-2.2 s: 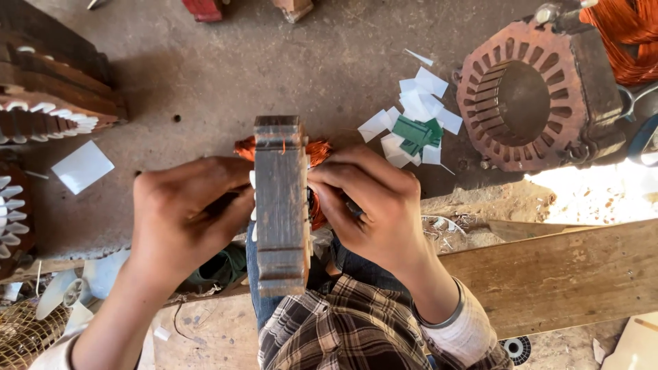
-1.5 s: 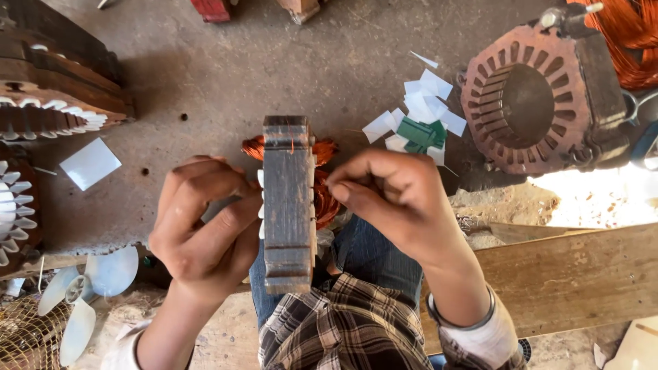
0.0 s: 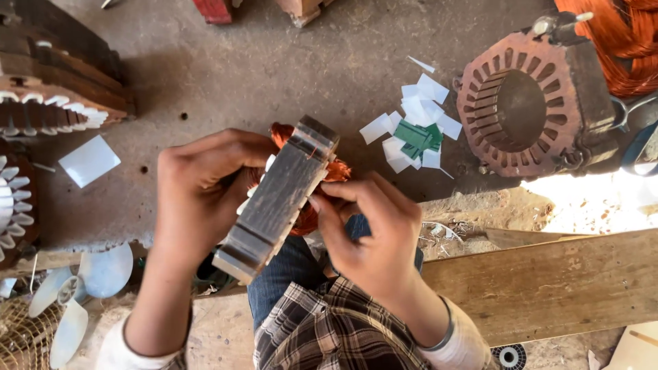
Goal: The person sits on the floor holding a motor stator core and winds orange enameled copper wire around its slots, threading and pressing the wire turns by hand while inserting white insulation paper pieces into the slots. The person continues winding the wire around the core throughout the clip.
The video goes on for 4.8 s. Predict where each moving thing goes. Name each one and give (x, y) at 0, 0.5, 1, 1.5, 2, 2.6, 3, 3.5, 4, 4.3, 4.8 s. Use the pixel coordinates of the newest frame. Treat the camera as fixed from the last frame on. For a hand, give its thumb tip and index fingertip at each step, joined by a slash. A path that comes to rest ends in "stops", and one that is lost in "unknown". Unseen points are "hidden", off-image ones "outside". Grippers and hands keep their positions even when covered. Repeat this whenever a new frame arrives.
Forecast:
dark stator core with copper windings: (280, 197) (281, 201) (283, 211) (280, 208) (280, 225) (276, 213) (274, 215) (286, 218) (288, 228) (293, 227) (288, 221)
left hand: (256, 153)/(272, 160) (261, 172)/(270, 160) (246, 180)/(268, 167) (255, 177)/(299, 132) (252, 195)/(270, 165) (264, 185)/(275, 162) (252, 181)/(275, 123) (286, 192)/(294, 138) (263, 189)/(292, 138) (281, 187)/(288, 136) (262, 191)/(297, 140)
right hand: (322, 198)/(327, 193) (335, 191)/(325, 186) (331, 192)/(327, 185) (328, 192)/(324, 177) (327, 198)/(328, 187) (323, 189)/(321, 175) (321, 192)/(322, 181) (330, 194)/(320, 174) (346, 207)/(330, 186) (349, 205)/(326, 181) (341, 188)/(330, 183)

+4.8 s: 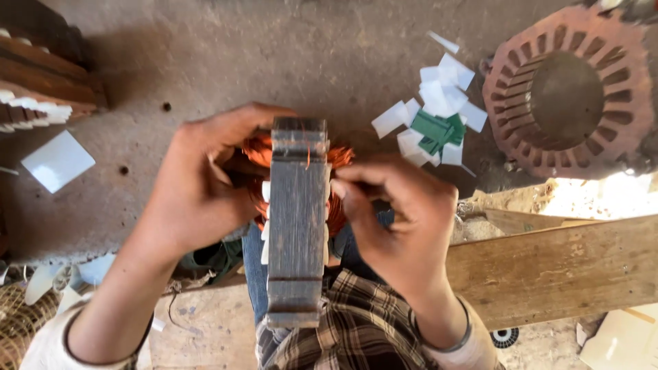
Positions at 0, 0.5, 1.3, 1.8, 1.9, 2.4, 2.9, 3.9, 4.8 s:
dark stator core with copper windings: (297, 219) (298, 223) (284, 206) (280, 191) (281, 188) (277, 190) (277, 192) (300, 213) (288, 240)
left hand: (265, 184)/(305, 126) (254, 189)/(275, 153) (263, 163)/(302, 132) (295, 187)/(300, 134) (269, 168)/(284, 147) (258, 168)/(270, 135) (243, 156)/(264, 150) (295, 184)/(297, 125) (265, 206)/(304, 142)
right hand: (354, 179)/(344, 176) (343, 183)/(343, 177) (331, 198)/(335, 197) (345, 193)/(343, 172) (332, 186)/(330, 179) (340, 175)/(338, 174) (334, 172)/(340, 172) (336, 180)/(336, 167) (338, 192)/(338, 200)

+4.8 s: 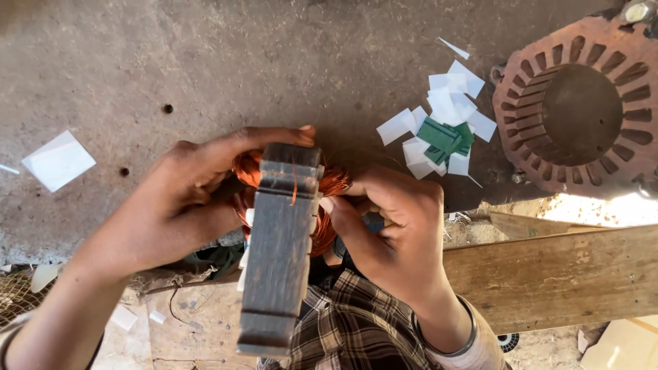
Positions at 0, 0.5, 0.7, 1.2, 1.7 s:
dark stator core with copper windings: (281, 247) (278, 227) (280, 224) (279, 219) (292, 228)
left hand: (258, 210)/(301, 145) (245, 193)/(295, 136) (247, 189)/(301, 141) (242, 189)/(294, 137) (248, 192)/(292, 133)
right hand: (334, 197)/(334, 205) (348, 218)/(347, 213) (337, 206)/(342, 205) (338, 211)/(333, 212) (317, 249)/(321, 247)

